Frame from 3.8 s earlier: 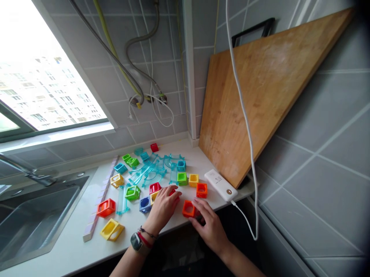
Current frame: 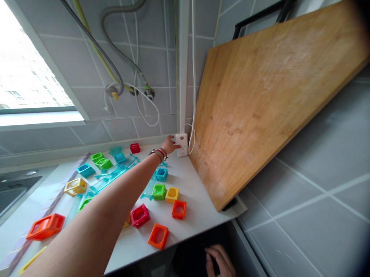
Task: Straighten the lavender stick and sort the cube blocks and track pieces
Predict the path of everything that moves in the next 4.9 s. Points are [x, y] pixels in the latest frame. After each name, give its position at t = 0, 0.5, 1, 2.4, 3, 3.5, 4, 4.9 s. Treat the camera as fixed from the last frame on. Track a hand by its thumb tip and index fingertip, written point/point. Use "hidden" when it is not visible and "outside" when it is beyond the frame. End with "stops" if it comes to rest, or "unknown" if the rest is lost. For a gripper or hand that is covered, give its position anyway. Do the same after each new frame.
orange cube block: [158, 236] [158, 236] [158, 236] [157, 229] [154, 226] stops
left hand: [183, 146]/[176, 139] [141, 205]/[145, 195] outside [159, 241]/[158, 219] [153, 241]/[151, 218] [154, 242]/[155, 223] [150, 243]/[151, 224] [116, 231]/[120, 218]

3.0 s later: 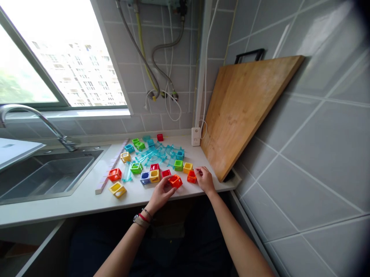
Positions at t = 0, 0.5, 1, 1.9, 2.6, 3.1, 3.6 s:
left hand: [175, 188]/[174, 177] [176, 189]/[177, 179] [173, 189]/[175, 178] [152, 181]/[154, 175] [152, 184]/[151, 175] [150, 183]/[149, 175] [148, 183]/[149, 175]
right hand: [196, 170]/[195, 171] [196, 170]/[194, 172] [197, 170]/[196, 171] [196, 171]/[196, 171] [153, 190]/[150, 177] stops

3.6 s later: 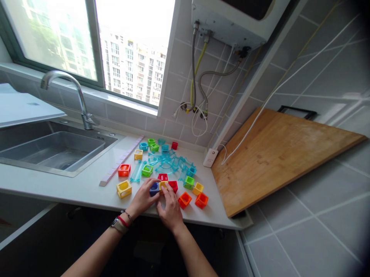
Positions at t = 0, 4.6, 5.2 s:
left hand: [158, 192]/[161, 183] [176, 275]/[181, 268] [167, 191]/[169, 181]
right hand: [160, 203]/[162, 186] [165, 200]/[165, 187] [170, 195]/[167, 180]

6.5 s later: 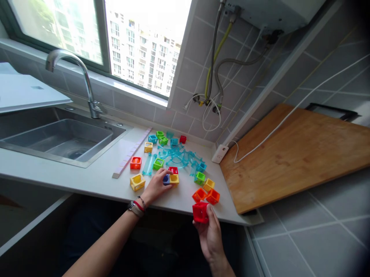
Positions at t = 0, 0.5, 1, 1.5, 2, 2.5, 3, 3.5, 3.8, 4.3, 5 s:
red cube block: [201, 213] [205, 182] [189, 164] [189, 167] [188, 167] [188, 167] [187, 164] [197, 169] [190, 190] [185, 184] [188, 183]
red cube block: [173, 171] [176, 168] [182, 175] [183, 175] [183, 175] [183, 175] [183, 173] [190, 178] [183, 200] [181, 194] [182, 188]
yellow cube block: [174, 178] [173, 178] [177, 184] [178, 185] [178, 185] [179, 185] [179, 183] [174, 175] [174, 176] [174, 176] [171, 178]
left hand: [173, 183]/[173, 174] [169, 180]/[173, 168] [171, 185]/[180, 177] [173, 185]/[181, 176] [174, 185]/[180, 176] [175, 187]/[180, 177] [176, 186]/[177, 174] [173, 180]/[172, 172] stops
right hand: [210, 205]/[205, 202] [209, 178]/[207, 176] [188, 164]/[189, 158] [187, 165]/[187, 161] [187, 169]/[188, 163] [187, 169]/[188, 165] [186, 170]/[185, 168] [195, 178]/[196, 171] [187, 201]/[189, 190] [184, 193]/[185, 182] [186, 190]/[189, 180]

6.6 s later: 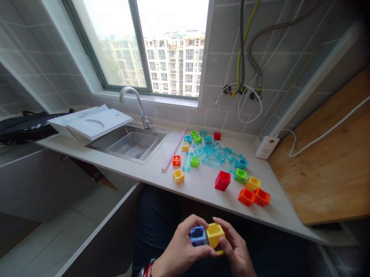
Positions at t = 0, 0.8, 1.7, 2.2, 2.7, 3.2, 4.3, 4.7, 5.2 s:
blue cube block: [198, 236] [192, 231] [188, 223] [189, 221] [192, 217] [195, 211] [201, 183] stops
yellow cube block: [215, 235] [229, 233] [230, 224] [222, 221] [219, 211] [225, 209] [239, 214] [244, 224] [240, 243]
yellow cube block: [179, 176] [179, 176] [179, 176] [179, 176] [179, 176] [179, 176] [179, 175] [176, 175] [192, 221]
left hand: [216, 258]/[208, 232] [185, 209]/[198, 219] [182, 208]/[195, 212] [185, 209]/[195, 210] [202, 222]/[197, 207] [198, 214]/[197, 201] [184, 185]/[182, 176] [182, 178]/[177, 167] [199, 229]/[194, 215]
right hand: [221, 237]/[214, 222] [234, 222]/[223, 220] [233, 217]/[222, 215] [231, 213]/[219, 208] [228, 213]/[227, 202] [229, 214]/[230, 198] [251, 216]/[240, 209] [254, 222]/[243, 222] [251, 234]/[235, 239]

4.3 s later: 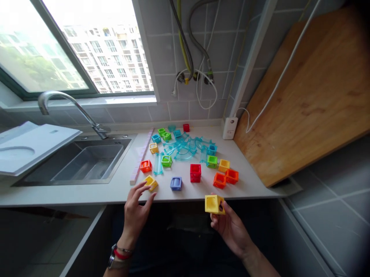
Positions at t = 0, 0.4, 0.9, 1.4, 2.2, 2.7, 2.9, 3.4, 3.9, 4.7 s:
yellow cube block: [214, 205] [219, 214] [217, 234] [212, 266] [224, 265] [222, 251] [220, 247] [217, 262] [206, 265] [212, 270]
yellow cube block: [151, 183] [149, 183] [171, 231] [168, 266] outside [192, 266] [188, 259] [187, 258] [187, 259] [190, 271]
left hand: [155, 194]/[151, 185] [154, 186]/[147, 175] [175, 239]/[170, 224] outside/[166, 263] outside outside/[197, 261] [195, 273]/[194, 253] [191, 271]/[189, 245] [188, 271]/[195, 251] outside/[191, 270]
right hand: [223, 203]/[215, 198] [226, 208]/[217, 212] [224, 223]/[213, 232] outside/[209, 261] [235, 254]/[211, 261] [234, 243]/[208, 229] [233, 239]/[207, 230] [225, 258]/[204, 241] [203, 274]/[200, 246] outside/[204, 245]

